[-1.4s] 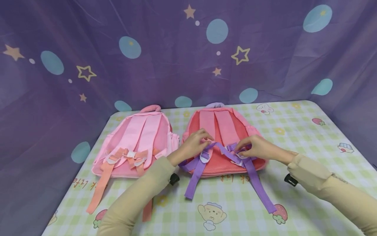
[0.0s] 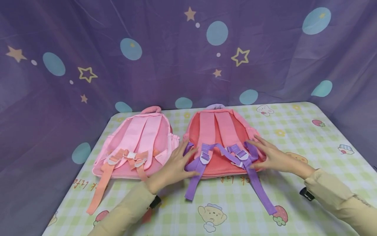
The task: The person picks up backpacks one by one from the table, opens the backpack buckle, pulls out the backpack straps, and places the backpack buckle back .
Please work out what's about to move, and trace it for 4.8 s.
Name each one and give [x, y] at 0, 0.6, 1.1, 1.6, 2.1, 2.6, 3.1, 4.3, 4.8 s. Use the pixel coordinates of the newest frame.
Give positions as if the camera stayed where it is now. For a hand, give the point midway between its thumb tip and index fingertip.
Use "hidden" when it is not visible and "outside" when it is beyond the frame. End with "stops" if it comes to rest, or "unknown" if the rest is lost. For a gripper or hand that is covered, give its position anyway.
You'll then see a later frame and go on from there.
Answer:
coral backpack with purple straps: [223, 142] [223, 142] [225, 142] [237, 141] [249, 140] [258, 139] [268, 139] [290, 136] [296, 136]
left hand: [194, 161] [195, 163] [199, 163] [211, 161] [222, 160] [233, 160] [245, 160] [270, 159] [276, 159]
right hand: [244, 154] [242, 156] [244, 156] [257, 155] [269, 154] [280, 153] [292, 152] [313, 148] [318, 148]

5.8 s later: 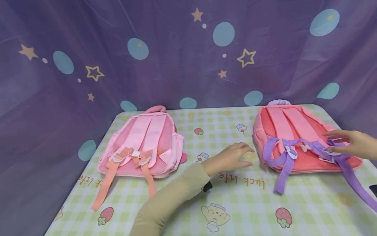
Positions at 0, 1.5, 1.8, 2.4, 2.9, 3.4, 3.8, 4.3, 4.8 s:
left hand: [250, 157] [175, 146] [162, 146] [141, 151] [129, 156] [121, 160] [118, 161] [117, 163] [123, 163]
right hand: [320, 144] [218, 145] [205, 148] [184, 153] [172, 159] [163, 162] [160, 163] [161, 165] [167, 165]

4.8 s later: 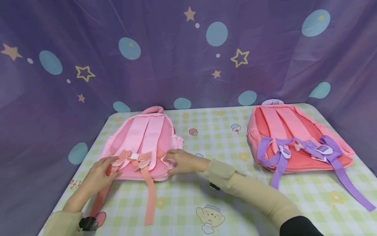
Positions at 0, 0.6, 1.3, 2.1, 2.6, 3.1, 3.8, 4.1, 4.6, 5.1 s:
light pink backpack with peach straps: [141, 146] [151, 145] [165, 143] [179, 142] [189, 141] [196, 141] [203, 140] stops
left hand: [115, 166] [125, 165] [139, 164] [156, 162] [165, 161] [174, 162] [184, 164] [185, 164] [184, 157] [190, 147]
right hand: [161, 167] [171, 167] [186, 166] [204, 164] [215, 162] [224, 160] [235, 156] [236, 157] [231, 150] [213, 149]

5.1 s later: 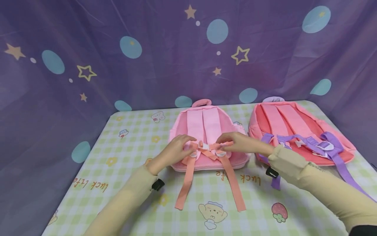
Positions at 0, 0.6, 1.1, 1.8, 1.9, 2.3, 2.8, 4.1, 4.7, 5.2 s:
left hand: [191, 145] [196, 143] [197, 145] [197, 145] [197, 145] [197, 144] [196, 141] [197, 141] [195, 140] [191, 136]
right hand: [215, 146] [205, 145] [204, 147] [203, 148] [203, 148] [203, 147] [203, 144] [205, 144] [209, 142] [209, 143]

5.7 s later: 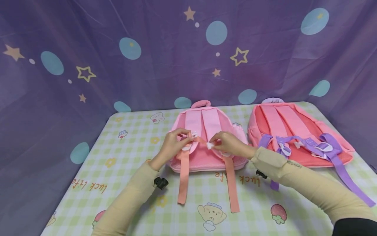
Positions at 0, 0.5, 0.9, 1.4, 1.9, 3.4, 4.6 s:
right hand: [206, 145] [207, 146] [207, 141] [201, 138] [197, 138] [197, 138] [201, 139]

